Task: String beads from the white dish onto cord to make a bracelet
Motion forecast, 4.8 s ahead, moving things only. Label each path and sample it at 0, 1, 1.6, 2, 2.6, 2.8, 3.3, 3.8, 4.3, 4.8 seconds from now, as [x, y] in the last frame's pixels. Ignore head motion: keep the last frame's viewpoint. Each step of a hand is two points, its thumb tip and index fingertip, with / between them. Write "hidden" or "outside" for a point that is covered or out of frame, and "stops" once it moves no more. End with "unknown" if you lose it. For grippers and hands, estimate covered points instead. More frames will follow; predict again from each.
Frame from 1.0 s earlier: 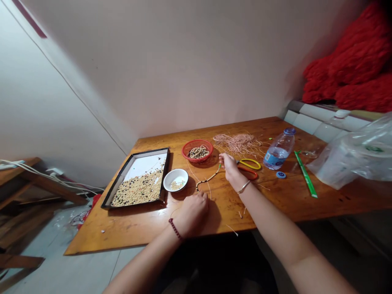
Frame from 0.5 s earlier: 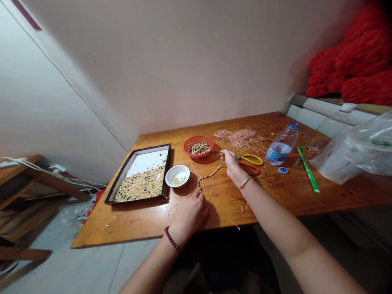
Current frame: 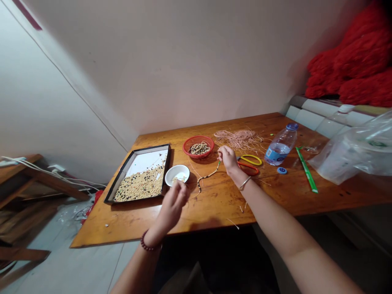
left hand: [186, 188]/[187, 195] [200, 96]/[198, 101] [194, 133]/[190, 130] [204, 163]/[207, 164] [208, 170]/[211, 172] [209, 172]/[212, 174] [204, 168]/[203, 164] [201, 166]/[201, 168] [201, 163]/[204, 163] [199, 162]/[203, 160]
right hand: [219, 149]/[220, 152] [202, 160]/[200, 166] [203, 157]/[202, 164] [203, 155]/[202, 163] [203, 156]/[203, 161] stops

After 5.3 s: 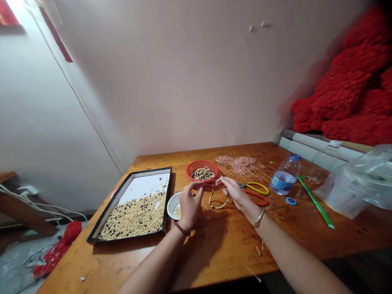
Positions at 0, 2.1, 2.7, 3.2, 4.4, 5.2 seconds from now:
beaded cord bracelet: [217, 205] [223, 187] [218, 192] [212, 205] stops
right hand: [219, 177]/[217, 182] [231, 171]/[231, 178] [228, 172]/[228, 174] [211, 189]/[214, 197] [208, 192]/[212, 198] [208, 191]/[210, 200]

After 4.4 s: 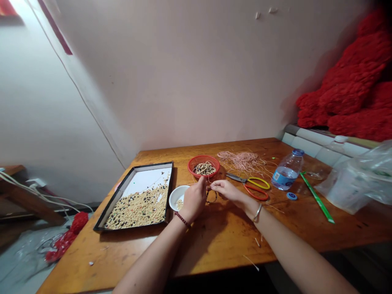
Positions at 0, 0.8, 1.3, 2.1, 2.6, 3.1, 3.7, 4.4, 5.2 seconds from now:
beaded cord bracelet: [211, 196] [211, 198] [206, 195] [206, 193] [208, 198] [206, 194] stops
left hand: [207, 186]/[206, 185] [205, 180]/[206, 186] [200, 178]/[203, 183] [204, 181]/[206, 184] [209, 181]/[209, 187] [205, 176]/[205, 184] [204, 178]/[206, 183] [200, 175]/[202, 182] [199, 176]/[202, 183]
right hand: [209, 187]/[212, 192] [209, 185]/[211, 194] [211, 187]/[212, 195] [235, 164]/[236, 171] [231, 174]/[232, 173] [209, 199]/[213, 211] [207, 188]/[205, 191] [206, 194]/[205, 193] [204, 196]/[204, 194]

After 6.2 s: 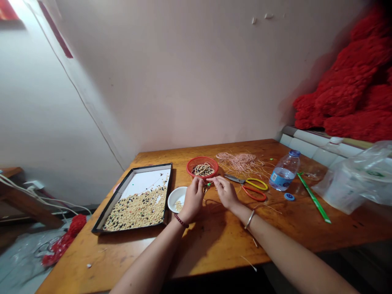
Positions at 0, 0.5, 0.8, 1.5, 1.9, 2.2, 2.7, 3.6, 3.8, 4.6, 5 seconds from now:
beaded cord bracelet: [206, 189] [208, 190] [210, 195] [209, 198] [211, 196] [211, 194] [209, 197] [210, 196] [209, 195] [207, 196] [210, 194]
left hand: [204, 180]/[206, 184] [203, 179]/[205, 184] [201, 177]/[202, 184] [197, 176]/[198, 182] [204, 183]/[205, 185] [202, 179]/[204, 184] [193, 174]/[197, 179] [189, 174]/[194, 179] [189, 174]/[194, 179] [197, 176]/[201, 181] [204, 180]/[205, 184]
right hand: [214, 178]/[206, 180] [216, 174]/[211, 179] [216, 176]/[218, 183] [207, 190]/[211, 196] [211, 186]/[214, 192] [210, 186]/[212, 191] [213, 190]/[210, 190] [213, 192]/[213, 189] [210, 193]/[209, 189] [207, 191]/[208, 194] [208, 188]/[209, 191]

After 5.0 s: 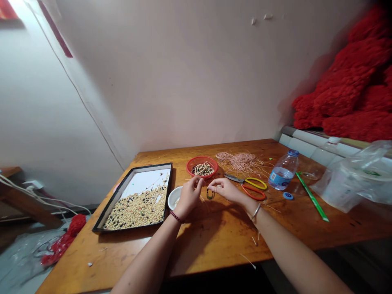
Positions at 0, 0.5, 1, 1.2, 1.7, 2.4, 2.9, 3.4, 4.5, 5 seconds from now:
beaded cord bracelet: [210, 194] [211, 192] [209, 192] [209, 193] [208, 193] [209, 192] [210, 193] [213, 192] [211, 200] [213, 201]
left hand: [204, 179]/[205, 183] [209, 182]/[210, 189] [208, 181]/[206, 191] [208, 181]/[206, 189] [207, 180]/[206, 188] [207, 180]/[206, 187] [208, 182]/[208, 185] [212, 188]/[212, 191] [204, 177]/[205, 180] [219, 191]/[219, 195]
right hand: [208, 187]/[208, 190] [209, 184]/[208, 187] [209, 184]/[213, 185] [209, 187]/[213, 190] [209, 189]/[208, 192] [208, 188]/[206, 189] [211, 182]/[209, 185] [216, 178]/[214, 182] [222, 171]/[223, 180] [219, 177]/[219, 180]

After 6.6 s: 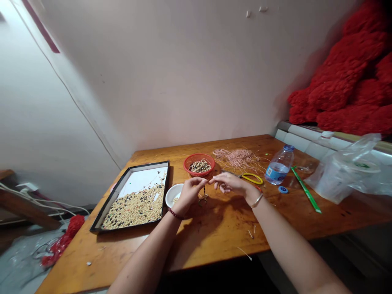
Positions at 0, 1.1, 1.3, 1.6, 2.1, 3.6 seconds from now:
beaded cord bracelet: [205, 195] [211, 199] [211, 200] [211, 200] [215, 198] [212, 200]
left hand: [207, 180]/[208, 183] [202, 175]/[204, 177] [205, 177]/[206, 179] [201, 175]/[201, 175] [213, 188]/[212, 185] [207, 179]/[207, 182]
right hand: [214, 176]/[210, 183] [208, 178]/[207, 178] [205, 191]/[201, 189] [203, 189]/[202, 190] [208, 176]/[205, 178] [207, 181]/[205, 187]

